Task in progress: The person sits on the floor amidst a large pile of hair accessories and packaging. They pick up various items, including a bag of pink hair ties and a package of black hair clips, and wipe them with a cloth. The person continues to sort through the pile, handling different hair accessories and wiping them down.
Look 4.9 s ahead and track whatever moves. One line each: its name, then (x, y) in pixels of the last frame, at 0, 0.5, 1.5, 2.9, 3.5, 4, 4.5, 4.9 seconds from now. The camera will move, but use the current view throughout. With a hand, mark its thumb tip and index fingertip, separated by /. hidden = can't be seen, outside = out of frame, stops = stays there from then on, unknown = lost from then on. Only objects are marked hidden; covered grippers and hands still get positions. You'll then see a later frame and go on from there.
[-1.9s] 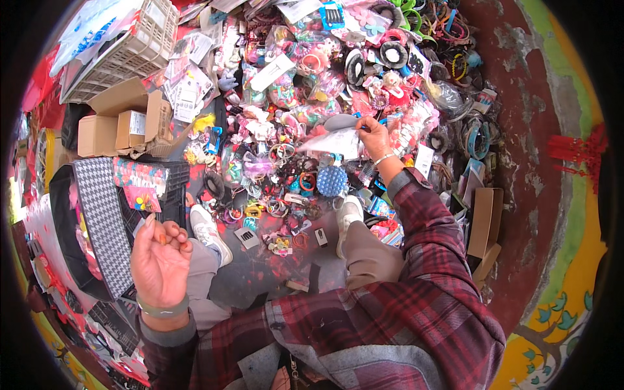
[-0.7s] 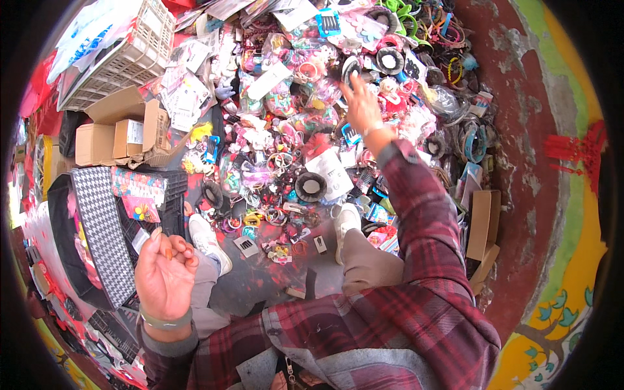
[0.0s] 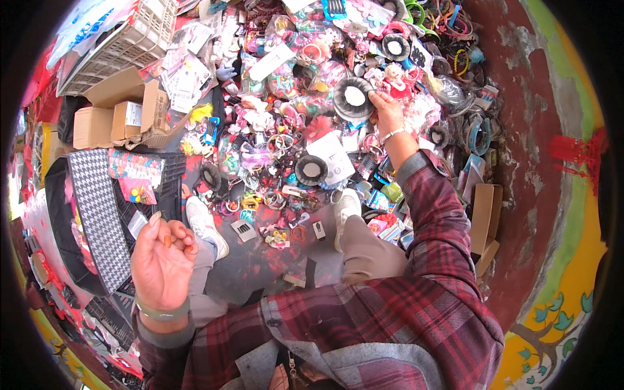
black hair donut: (353, 98) (308, 174) (297, 190) stops
white card of hair pins: hidden hidden (378, 72) (344, 118) (344, 122) (348, 129) stops
black hair donut: hidden hidden hidden (351, 135) (350, 133) (332, 165) (321, 173) (321, 173)
left hand: (149, 217)/(160, 243) (153, 230)/(164, 258) (156, 201)/(167, 225) (164, 229)/(177, 256) (164, 231)/(176, 257) (171, 223)/(180, 248) (156, 199)/(165, 227) (132, 189)/(138, 209)
right hand: (370, 93)/(367, 93) (331, 145)/(326, 141) (387, 83)/(384, 83) (359, 149)/(357, 142) (349, 147)/(353, 145) (339, 181)/(339, 172) (318, 7)/(330, 7) outside

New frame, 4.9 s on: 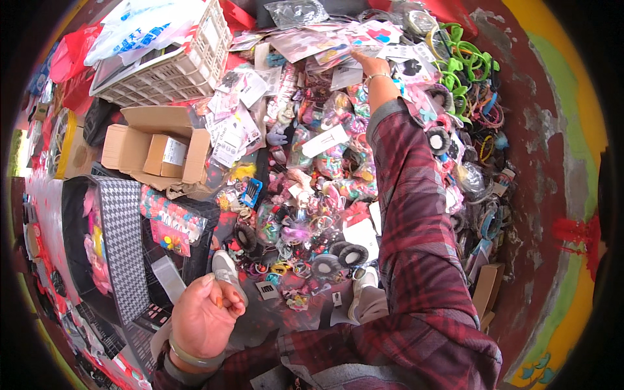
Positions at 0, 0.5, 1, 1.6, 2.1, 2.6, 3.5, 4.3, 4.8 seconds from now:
bunch of colorful bow clip packets: (333, 55) (337, 57) (339, 110) (331, 269) stops
packet of black bow clips: (409, 68) (409, 68) (409, 68) (409, 68) (409, 68) (407, 69) (375, 141) (300, 236) (300, 236)
blue card of black hair pins: (394, 96) (394, 96) (394, 96) (394, 96) (394, 96) (389, 95) (379, 224) hidden hidden
left hand: (201, 278)/(213, 302) (184, 266)/(195, 288) (200, 300)/(213, 322) (218, 310)/(230, 333) (220, 260)/(229, 283) (215, 251)/(224, 271) (225, 290)/(236, 315) (232, 284)/(240, 306) (239, 272)/(249, 297)
right hand: (348, 56)/(370, 58) (344, 64)/(353, 66) (366, 126)/(362, 120) (385, 172)/(384, 161) (428, 78)/(443, 85) (416, 84)/(421, 89) (379, 170)/(377, 166) (437, 164)/(444, 160) (434, 159)/(444, 149)

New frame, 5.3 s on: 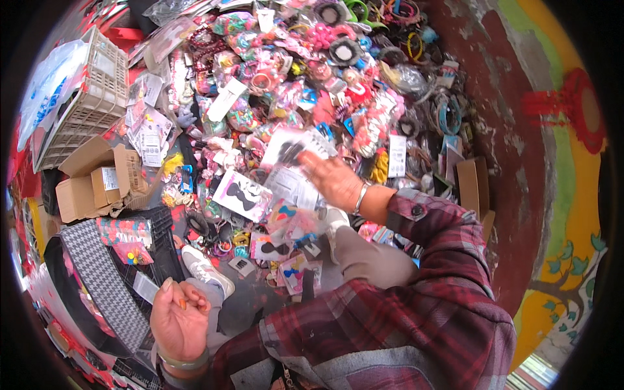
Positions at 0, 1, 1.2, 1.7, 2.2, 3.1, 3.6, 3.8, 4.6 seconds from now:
packet of small black hair clips: (291, 151) (257, 238) (257, 238) (257, 238) (257, 238) hidden hidden hidden hidden
clear bag of pink hair accessories: (376, 122) (344, 145) (339, 173) (361, 167) (344, 179) (197, 381) (208, 386) outside outside
left hand: (164, 283)/(178, 304) (181, 284)/(194, 305) unknown
right hand: (322, 184)/(305, 168) (344, 160)/(349, 156) (345, 175)/(348, 166) (369, 166)/(369, 160) (359, 170)/(359, 166) (244, 272)/(222, 261) (224, 292)/(222, 291) (249, 299)/(236, 293) (253, 331)/(239, 315)

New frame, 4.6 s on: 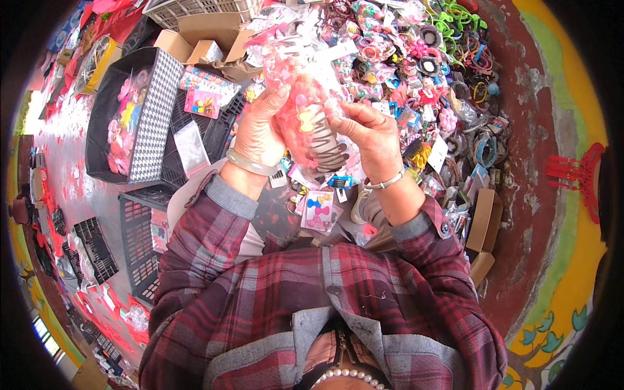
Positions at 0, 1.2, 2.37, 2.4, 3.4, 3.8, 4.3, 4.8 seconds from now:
clear bag of pink hair accessories: (305, 112) (324, 100) (317, 107) (317, 107) (332, 92) (337, 81) (281, 82) (299, 75)
left hand: (283, 88)/(298, 75) (308, 96)/(316, 89) (300, 95)/(307, 94) (297, 92)/(304, 92) (321, 118)/(321, 91) (328, 102)/(328, 79) (281, 83)/(293, 74) (274, 78)/(287, 69)
right hand: (338, 122)/(338, 105) (358, 109)/(335, 87) (350, 105)/(339, 94) (345, 108)/(336, 97) (352, 102)/(349, 82) (351, 106)/(355, 78) (354, 106)/(378, 73) (357, 110)/(343, 91)

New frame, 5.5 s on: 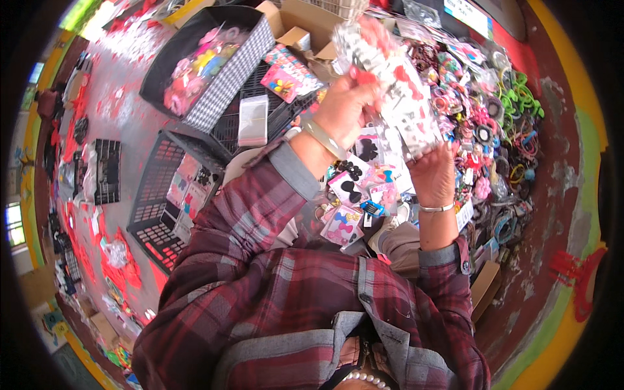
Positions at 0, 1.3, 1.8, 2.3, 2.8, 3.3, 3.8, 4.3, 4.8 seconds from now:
clear bag of pink hair accessories: (388, 88) (282, 77) stops
packet of large black flower clips: (464, 214) (464, 214) (464, 214) (464, 214) (464, 214) (464, 214) (456, 215) (477, 203) (480, 190)
left hand: (379, 85)/(377, 78) (259, 88)/(260, 89) (269, 138)/(241, 119) (254, 137)/(234, 116) (253, 88)/(252, 92) (404, 156)/(405, 159) (387, 146)/(378, 156) (395, 158)/(390, 168) (443, 163)/(448, 169)
right hand: (452, 154)/(432, 135) (405, 137)/(390, 137) (407, 143)/(392, 141) (464, 143)/(447, 133) (529, 245)/(520, 249) (451, 232)/(447, 232) (448, 226)/(447, 226) (466, 222)/(470, 222) (463, 223)/(468, 220)

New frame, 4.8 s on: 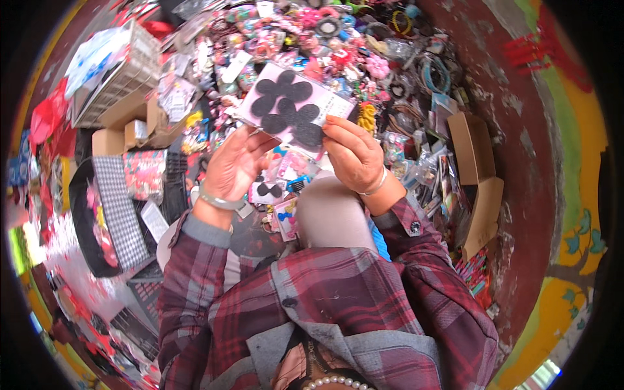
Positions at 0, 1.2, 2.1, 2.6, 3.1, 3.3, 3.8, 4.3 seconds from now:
packet of large black flower clips: (293, 109) (231, 136) (234, 140) (233, 142) stops
long yellow printed packet: hidden hidden (445, 164) (453, 169) (460, 158) (456, 157) (448, 147) (444, 139)
left hand: (241, 131)/(262, 122) (212, 145)/(218, 137) (214, 147)/(221, 142) (212, 150)/(219, 143) stops
right hand: (332, 147)/(330, 140) (372, 178)/(372, 177) (434, 187)/(436, 180) (450, 193)/(450, 183) (462, 194)/(462, 186) (457, 191)/(458, 185) (451, 180)/(452, 176) (449, 157)/(451, 156)

